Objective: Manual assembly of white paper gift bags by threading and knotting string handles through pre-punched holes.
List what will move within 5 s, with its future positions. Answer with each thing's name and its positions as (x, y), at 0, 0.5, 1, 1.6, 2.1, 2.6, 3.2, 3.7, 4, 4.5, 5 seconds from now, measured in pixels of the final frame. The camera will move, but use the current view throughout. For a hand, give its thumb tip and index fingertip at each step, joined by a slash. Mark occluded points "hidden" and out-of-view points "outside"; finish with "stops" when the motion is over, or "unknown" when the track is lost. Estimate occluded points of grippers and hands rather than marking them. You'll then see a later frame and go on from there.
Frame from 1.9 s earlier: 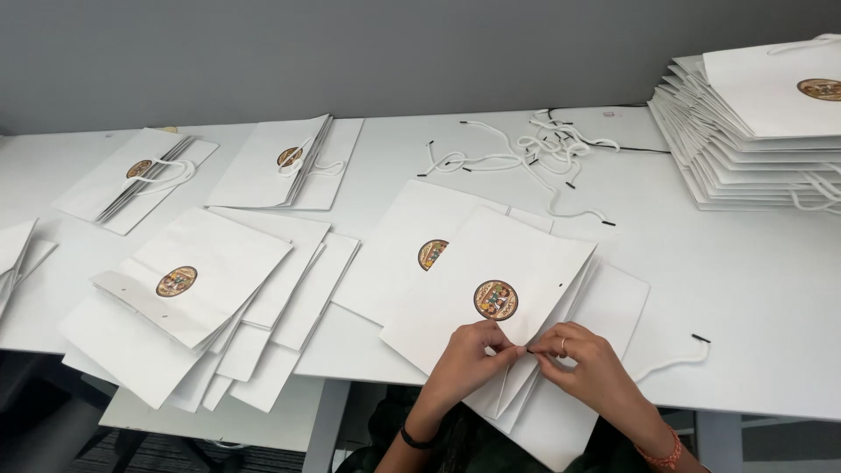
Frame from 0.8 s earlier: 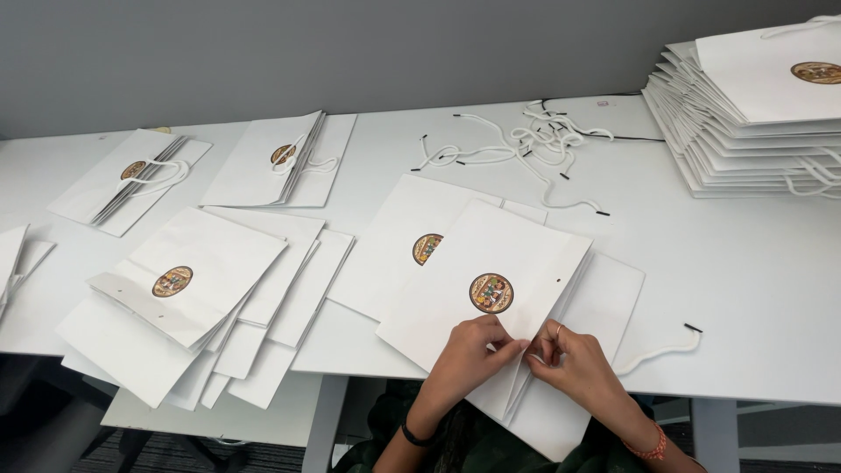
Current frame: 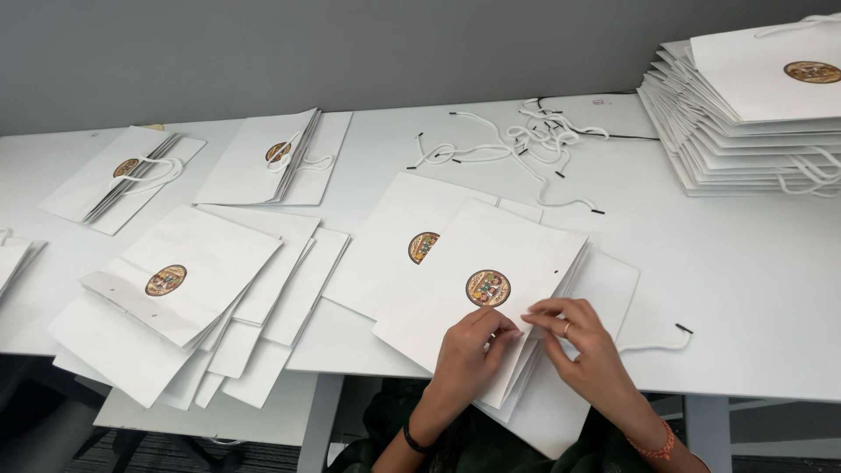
white paper bag with round logo: (486, 288) (485, 292) (476, 282) (500, 306) (498, 310) (498, 310) (498, 314) (502, 316) stops
white cord with black tips: (626, 349) (624, 361) (676, 314) (605, 342) (525, 291) (533, 290) (534, 291) (534, 292) (543, 296) (544, 320) (558, 314)
white cord with black tips: (541, 197) (541, 197) (541, 197) (541, 197) (541, 197) (541, 197) (541, 197) (541, 197) (541, 197) (541, 197) (550, 214)
left hand: (517, 333)/(508, 331) (531, 355)/(503, 326) (499, 355)/(491, 331) (522, 378)/(507, 370) (518, 378)/(510, 366) (515, 370)/(507, 370) (505, 348)/(505, 349) (497, 332)/(495, 339) (496, 332)/(495, 335) (526, 387)/(506, 382) (525, 388)/(515, 367)
right hand: (540, 337)/(522, 317) (525, 353)/(524, 350) (813, 289)/(783, 290) (672, 280)/(671, 275) (584, 269)/(584, 256) (569, 322)/(572, 320) (568, 333)/(565, 317) (568, 315)/(567, 312) (572, 321)/(565, 304) (564, 337)/(561, 327) (601, 241)/(596, 237)

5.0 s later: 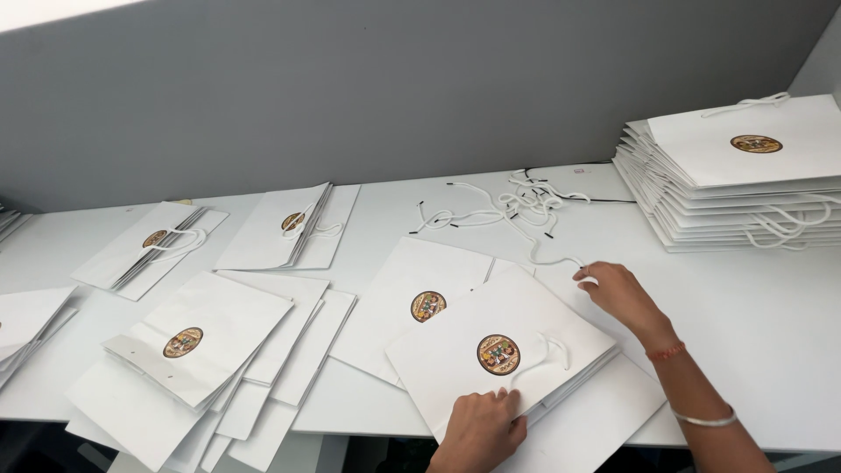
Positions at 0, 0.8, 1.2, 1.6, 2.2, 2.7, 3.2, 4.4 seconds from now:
white paper bag with round logo: (498, 355) (471, 356) (473, 358) (496, 361) stops
white cord with black tips: (548, 348) (477, 321) (479, 317) (493, 318) (482, 300) stops
white cord with black tips: (535, 258) (551, 256) (555, 260) (553, 257) (580, 314) (567, 322) (556, 337) (558, 338)
left hand: (521, 421)/(511, 402) (465, 366)/(481, 361) (472, 368)/(488, 365) (502, 382)/(513, 381) (497, 382)/(508, 378) (509, 384)/(509, 390) (497, 391)/(486, 405) (504, 389)/(510, 384)
right hand: (582, 281)/(578, 278) (618, 275)/(611, 268) (591, 299)/(588, 290) (601, 297)/(598, 291) (592, 368)/(586, 363) (532, 394)/(526, 382) (526, 410)/(520, 386) (527, 410)/(529, 406)

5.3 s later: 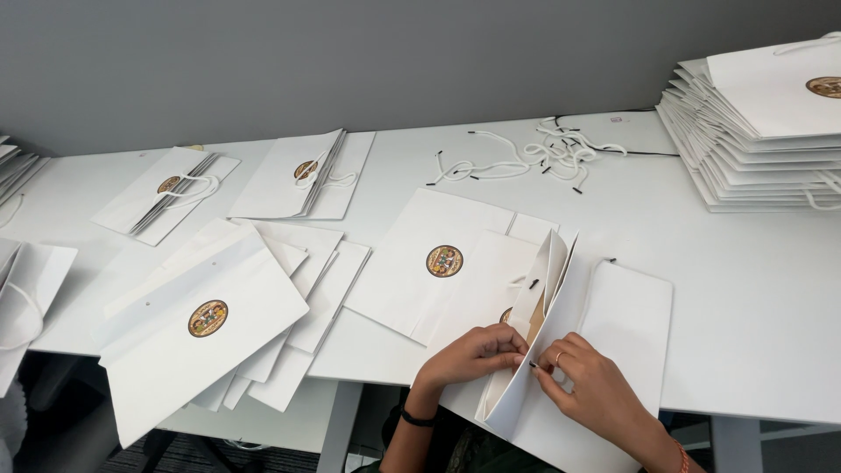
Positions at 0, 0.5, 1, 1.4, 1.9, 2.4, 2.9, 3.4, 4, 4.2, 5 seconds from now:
white paper bag with round logo: (514, 323) (516, 323) (498, 334) (494, 337) (494, 338) (489, 339) (491, 340) (492, 336) stops
white cord with black tips: (583, 309) (584, 312) (538, 328) (538, 328) (623, 312) (606, 355) (611, 363) (589, 364) (580, 375) stops
left hand: (520, 360)/(524, 355) (517, 347)/(523, 353) (515, 314)/(516, 331) (521, 319)/(509, 343) (514, 319)/(515, 347) (504, 318)/(504, 320) (522, 332)/(530, 304) (532, 332)/(515, 305) (529, 335)/(519, 306) (533, 339)/(522, 308) (527, 332)/(522, 305)
right hand: (538, 376)/(545, 375) (556, 368)/(544, 338) (784, 303)/(789, 297) (554, 328)/(547, 310) (625, 314)/(627, 310) (647, 305)/(655, 299) (635, 300)/(629, 294) (561, 286)/(547, 281) (530, 294)/(528, 287) (537, 293)/(536, 292) (543, 294)/(545, 282)

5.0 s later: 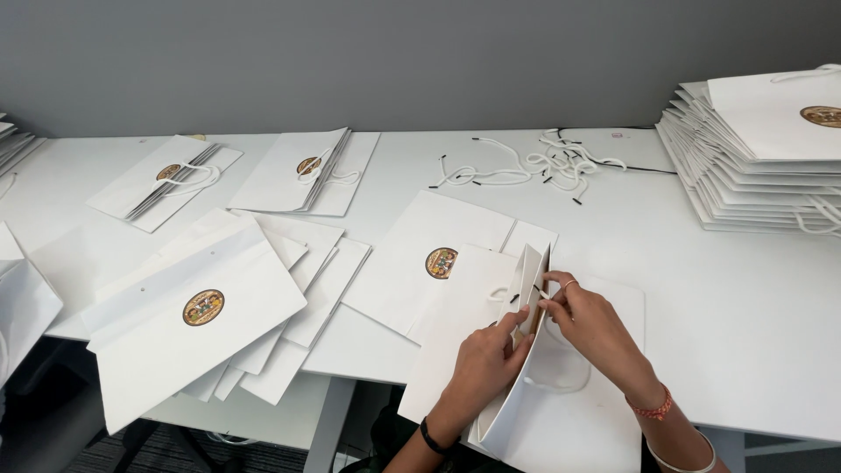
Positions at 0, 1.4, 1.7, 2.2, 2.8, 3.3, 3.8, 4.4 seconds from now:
white paper bag with round logo: (491, 338) (508, 341) (514, 341) (518, 340) (535, 349) (545, 350) (528, 291) (708, 51)
white cord with black tips: (498, 294) (645, 349) (739, 342) (634, 367) (634, 367) (660, 379) (607, 262) outside
white cord with black tips: (583, 378) (638, 390) (737, 394) (616, 397) (616, 397) (646, 414) hidden hidden
left hand: (530, 338)/(527, 312) (542, 355)/(538, 334) (528, 393)/(516, 331) (476, 314)/(438, 289) (500, 332)/(464, 319) (485, 325)/(475, 338) (451, 313)/(457, 287) (457, 321)/(497, 326)
right hand: (548, 301)/(549, 290) (626, 360)/(626, 354) (742, 345)/(746, 341) (683, 421)/(698, 376) (552, 458)/(532, 433) (549, 463)/(535, 448) (537, 434)/(529, 398) (796, 114)/(790, 98)

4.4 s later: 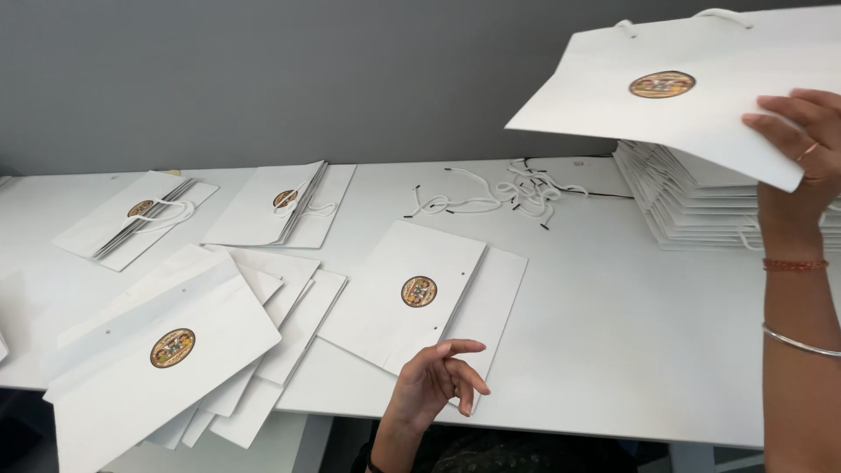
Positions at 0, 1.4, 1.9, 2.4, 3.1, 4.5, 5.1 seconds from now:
white paper bag with round logo: (662, 87) (809, 145) stops
white paper bag with round logo: (418, 292) (418, 292) (418, 292) (430, 284) (396, 267) (463, 348) (499, 353)
white cord with black tips: (710, 14) (734, 108) stops
white cord with black tips: hidden hidden hidden hidden hidden (594, 315) (610, 329)
white cord with black tips: hidden hidden hidden hidden hidden (621, 333) (651, 308)
left hand: (444, 344)/(483, 348) (482, 360)/(492, 360) (567, 430)/(587, 400) (461, 345)/(468, 324) (477, 356)/(479, 347) (479, 392)/(469, 345) (504, 400)/(499, 391)
right hand: (744, 141)/(737, 127) (644, 200)/(641, 188) (384, 349)/(385, 347) (434, 268)/(423, 252) (457, 217)/(463, 195) (563, 295)/(575, 288) (526, 393)/(527, 387)

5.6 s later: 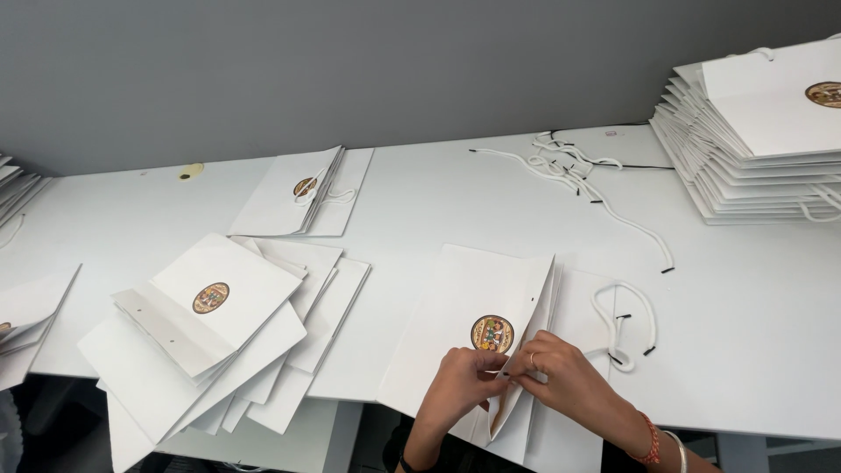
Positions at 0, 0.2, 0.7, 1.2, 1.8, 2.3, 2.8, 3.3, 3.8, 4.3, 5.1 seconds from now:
white paper bag with round logo: (491, 335) (492, 333) (489, 335) (488, 332) (487, 333) (487, 333) (484, 332) (479, 328) (477, 325) (485, 327) (487, 330)
white cord with black tips: (614, 335) (613, 341) (614, 352) (487, 358) (373, 363) (433, 371) (436, 342) (442, 334) (444, 330) (476, 368) (469, 371)
white cord with black tips: (618, 285) (618, 285) (618, 285) (618, 285) (618, 285) (616, 319) (634, 295) stops
left hand: (508, 382)/(510, 365) (516, 387)/(512, 365) (500, 375)/(500, 374) (387, 308)/(393, 305) (216, 352)/(219, 344) (440, 314)/(443, 311) (512, 300)/(512, 301) (518, 298)/(524, 296) (523, 296)/(532, 289) (522, 295)/(529, 288) (513, 304)/(500, 303)
right hand: (512, 382)/(515, 378) (514, 383)/(514, 376) (522, 381)/(508, 356) (527, 385)/(514, 367) (562, 357)/(546, 323) (622, 326)/(624, 326) (546, 324)/(543, 320) (547, 317)/(541, 298) (537, 312)/(535, 300) (539, 300)/(535, 294) (543, 312)/(549, 318)

